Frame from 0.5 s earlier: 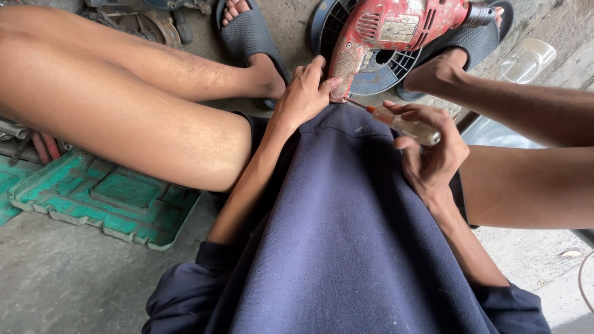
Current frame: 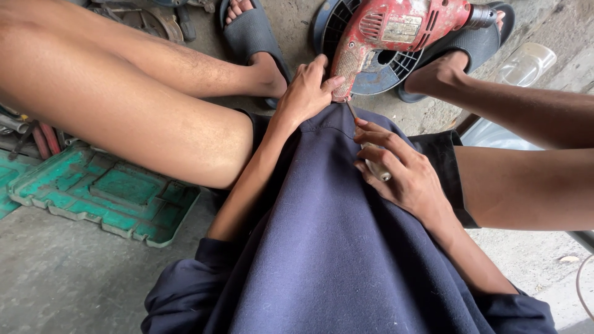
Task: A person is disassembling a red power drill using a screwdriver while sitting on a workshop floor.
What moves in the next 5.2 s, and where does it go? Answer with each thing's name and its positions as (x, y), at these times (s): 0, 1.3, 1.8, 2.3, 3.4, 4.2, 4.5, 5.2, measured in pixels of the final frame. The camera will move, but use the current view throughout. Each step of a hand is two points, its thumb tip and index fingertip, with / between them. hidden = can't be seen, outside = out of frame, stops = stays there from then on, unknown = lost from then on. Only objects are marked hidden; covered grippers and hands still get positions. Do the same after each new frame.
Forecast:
red power drill: (390, 28) (390, 31) (390, 28) (385, 23) (394, 35) (392, 17) outside outside
clear-handled screwdriver: (367, 147) (357, 128) (348, 128) (356, 125) (389, 148) (417, 82) (384, 46) (430, 13)
black plastic spool: (379, 60) (379, 60) (379, 60) (379, 60) (379, 60) (375, 52) (349, 36) outside
left hand: (339, 78)/(322, 80) (355, 76)/(329, 57) (358, 74)/(330, 58) (354, 71)/(328, 52) (378, 71)/(350, 24) outside/(345, 2) outside outside
right hand: (354, 169)/(361, 159) (362, 155)/(358, 171) (331, 172)/(334, 157) (377, 160)/(358, 139) (373, 147)/(379, 139) (380, 47)/(397, 44) (357, 34)/(370, 32) outside

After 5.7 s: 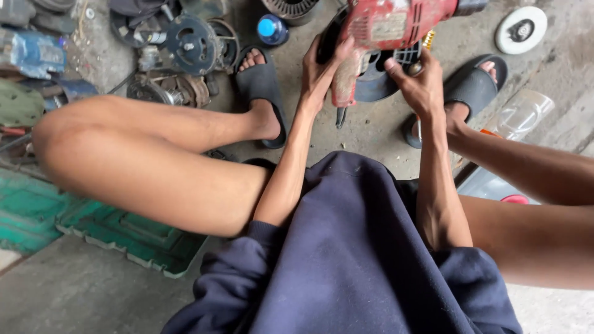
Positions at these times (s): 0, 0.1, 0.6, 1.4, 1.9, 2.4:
red power drill: (381, 28) (379, 26) (383, 16) stops
clear-handled screwdriver: (417, 85) (418, 85) (436, 99) (385, 109) (364, 114) (390, 116)
black plastic spool: (373, 63) (373, 63) (379, 54) stops
left hand: (350, 46)/(345, 28) (352, 45)/(348, 29) (347, 52)/(325, 30) (342, 83)/(335, 79) stops
right hand: (386, 62)/(398, 52) (388, 58)/(399, 49) (434, 50)/(450, 40) (444, 98)/(420, 127) (391, 124)/(380, 146) (377, 111)/(381, 108)

